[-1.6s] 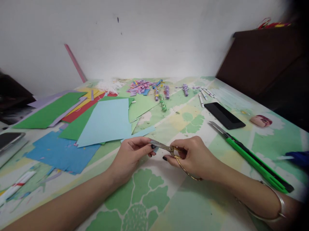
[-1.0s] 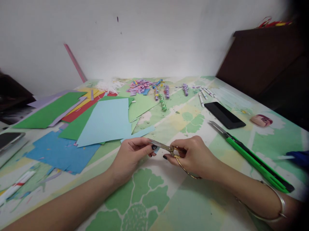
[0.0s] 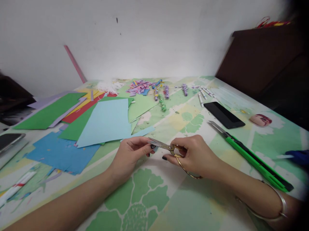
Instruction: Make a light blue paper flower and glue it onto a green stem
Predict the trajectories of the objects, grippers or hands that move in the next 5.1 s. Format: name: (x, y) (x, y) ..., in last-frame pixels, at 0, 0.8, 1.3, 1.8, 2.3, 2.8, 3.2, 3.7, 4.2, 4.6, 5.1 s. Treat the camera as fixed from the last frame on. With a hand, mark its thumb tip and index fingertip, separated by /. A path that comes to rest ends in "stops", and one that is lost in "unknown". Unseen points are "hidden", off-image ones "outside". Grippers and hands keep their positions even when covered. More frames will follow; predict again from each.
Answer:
gold-handled scissors: (172, 150) (173, 150) (174, 150) (177, 142) (176, 149) (173, 150) (170, 150) (169, 152) stops
small light blue paper piece: (154, 148) (154, 148) (155, 148) (155, 146) (158, 153) (162, 151) (153, 143) (154, 146) stops
left hand: (155, 145)/(156, 145) (155, 145)/(155, 145) (155, 146)/(156, 146) (154, 143)/(154, 145) (161, 157)/(159, 160) (162, 151)/(161, 151) (157, 145)/(158, 145) (158, 146)/(160, 145) (158, 147)/(161, 147) (158, 148)/(161, 147) (157, 148)/(160, 149)
right hand: (167, 156)/(176, 156) (167, 156)/(175, 156) (167, 155)/(175, 156) (169, 148)/(182, 152) (166, 153)/(164, 149) (165, 156)/(166, 158) (165, 157)/(172, 158) (162, 155)/(174, 158) (161, 155)/(172, 158) (163, 154)/(172, 158) (165, 155)/(173, 158)

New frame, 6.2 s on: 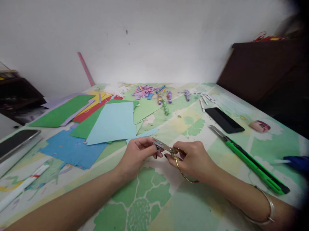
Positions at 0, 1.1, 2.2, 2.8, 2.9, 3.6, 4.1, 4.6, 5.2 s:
gold-handled scissors: (173, 151) (174, 151) (177, 144) (172, 151) (172, 151) (172, 152) (173, 152) (173, 152) (177, 147)
left hand: (160, 146)/(162, 148) (160, 148)/(161, 150) (160, 144)/(159, 139) (161, 145)/(159, 140) (161, 145)/(159, 141) (161, 148)/(158, 142) (158, 150)/(159, 142) (158, 149)/(159, 143) (160, 147)/(159, 140)
right hand: (170, 154)/(176, 157) (171, 155)/(178, 158) (173, 149)/(182, 152) (170, 154)/(176, 155) (170, 154)/(176, 155) (172, 154)/(177, 157) (172, 155)/(178, 157) (173, 154)/(178, 156) (173, 149)/(182, 154)

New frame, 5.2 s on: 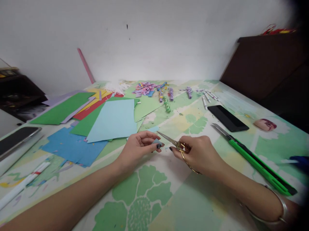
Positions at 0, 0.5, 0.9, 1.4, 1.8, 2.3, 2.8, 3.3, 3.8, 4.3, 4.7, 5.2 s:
small light blue paper piece: (161, 145) (156, 138) (157, 138) (156, 138) (156, 138) (156, 138) (156, 136) (155, 137) (155, 137) (156, 136) (156, 134) (158, 138)
left hand: (161, 145)/(160, 139) (158, 138)/(157, 138) (159, 139)/(158, 138) (159, 139)/(157, 138) (158, 139)/(157, 138) (157, 139)/(157, 137) (155, 137)/(153, 135) (154, 136)/(155, 133) (154, 136)/(155, 133) (154, 135)/(154, 132) (155, 137)/(154, 132) (158, 140)/(156, 134)
right hand: (174, 148)/(184, 153) (172, 153)/(181, 157) (170, 153)/(180, 158) (171, 152)/(180, 157) (171, 151)/(179, 157) (172, 151)/(181, 158) (173, 151)/(183, 158) (173, 153)/(185, 158) (174, 154)/(185, 158) (174, 153)/(187, 158) stops

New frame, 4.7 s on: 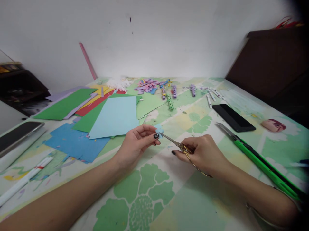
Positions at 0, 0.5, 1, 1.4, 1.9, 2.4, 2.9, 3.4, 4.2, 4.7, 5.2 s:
gold-handled scissors: (182, 148) (181, 149) (180, 149) (181, 149) (180, 149) (180, 149) (180, 149) (180, 149) (180, 149) (180, 149) (186, 135)
small light blue paper piece: (159, 132) (162, 137) (162, 137) (162, 137) (161, 138) (160, 137) (164, 140) (164, 140) (162, 139) (161, 138) (159, 137)
left hand: (159, 136)/(157, 131) (161, 139)/(159, 133) (162, 138)/(159, 133) (160, 137)/(157, 132) (158, 137)/(156, 130) (159, 137)/(156, 130) (164, 142)/(160, 134) (163, 141)/(160, 135) (162, 139)/(158, 133) (160, 139)/(157, 132) (159, 136)/(155, 132)
right hand: (176, 151)/(190, 158) (175, 152)/(189, 159) (175, 152)/(188, 159) (175, 152)/(188, 159) (176, 153)/(189, 159) (176, 152)/(189, 159) (173, 153)/(185, 158) (174, 153)/(186, 158) (175, 153)/(186, 158) (176, 152)/(185, 158) (188, 138)/(187, 138)

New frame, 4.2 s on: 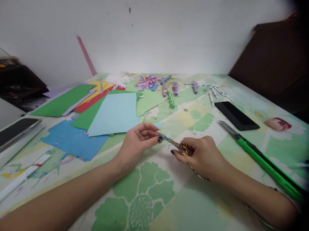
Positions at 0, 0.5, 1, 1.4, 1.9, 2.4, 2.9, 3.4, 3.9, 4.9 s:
gold-handled scissors: (181, 148) (181, 148) (188, 133) (186, 129) stops
small light blue paper piece: (163, 137) (162, 137) (160, 135) (167, 140) (171, 144) (171, 145) (172, 145) (171, 146) (172, 148) (169, 145)
left hand: (162, 138)/(158, 131) (161, 138)/(158, 130) (159, 134)/(155, 130) (166, 141)/(161, 136) (169, 146)/(165, 144) (171, 145)/(169, 144) (172, 147)/(170, 144) (171, 147)/(170, 145) (171, 151)/(172, 148) (170, 145)/(167, 139)
right hand: (176, 151)/(187, 157) (177, 151)/(186, 157) (190, 137)/(188, 137) (178, 140)/(174, 142) (174, 147)/(172, 147) (174, 145)/(171, 147) (173, 146)/(172, 148) (174, 148)/(171, 150) (173, 150)/(171, 152) (176, 145)/(173, 147)

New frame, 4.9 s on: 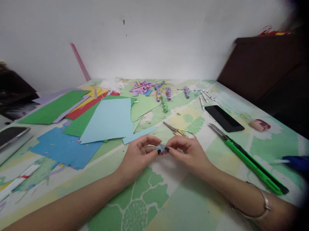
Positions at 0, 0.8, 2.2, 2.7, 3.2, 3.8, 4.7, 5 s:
gold-handled scissors: (177, 132) (177, 132) (177, 132) (177, 132) (181, 132) (185, 136) (186, 130) (188, 133)
small light blue paper piece: (162, 148) (162, 146) (187, 127) (182, 126) (182, 126) (182, 126) hidden hidden
light blue paper strip: (139, 135) (139, 135) (139, 135) (141, 133) (150, 131) (142, 134) (155, 145) (163, 149)
left hand: (163, 149)/(160, 143) (162, 147)/(158, 142) (148, 142)/(149, 139) (142, 136)/(145, 131) (152, 132)/(149, 131) (152, 124)/(149, 127) (166, 136)/(165, 139) (172, 144)/(170, 148)
right hand: (168, 149)/(165, 151) (168, 146)/(167, 149) (191, 128)/(187, 128) (191, 129)/(191, 131) (185, 138)/(187, 138) (193, 149)/(185, 133) (176, 137)/(179, 138) (174, 143)/(178, 139)

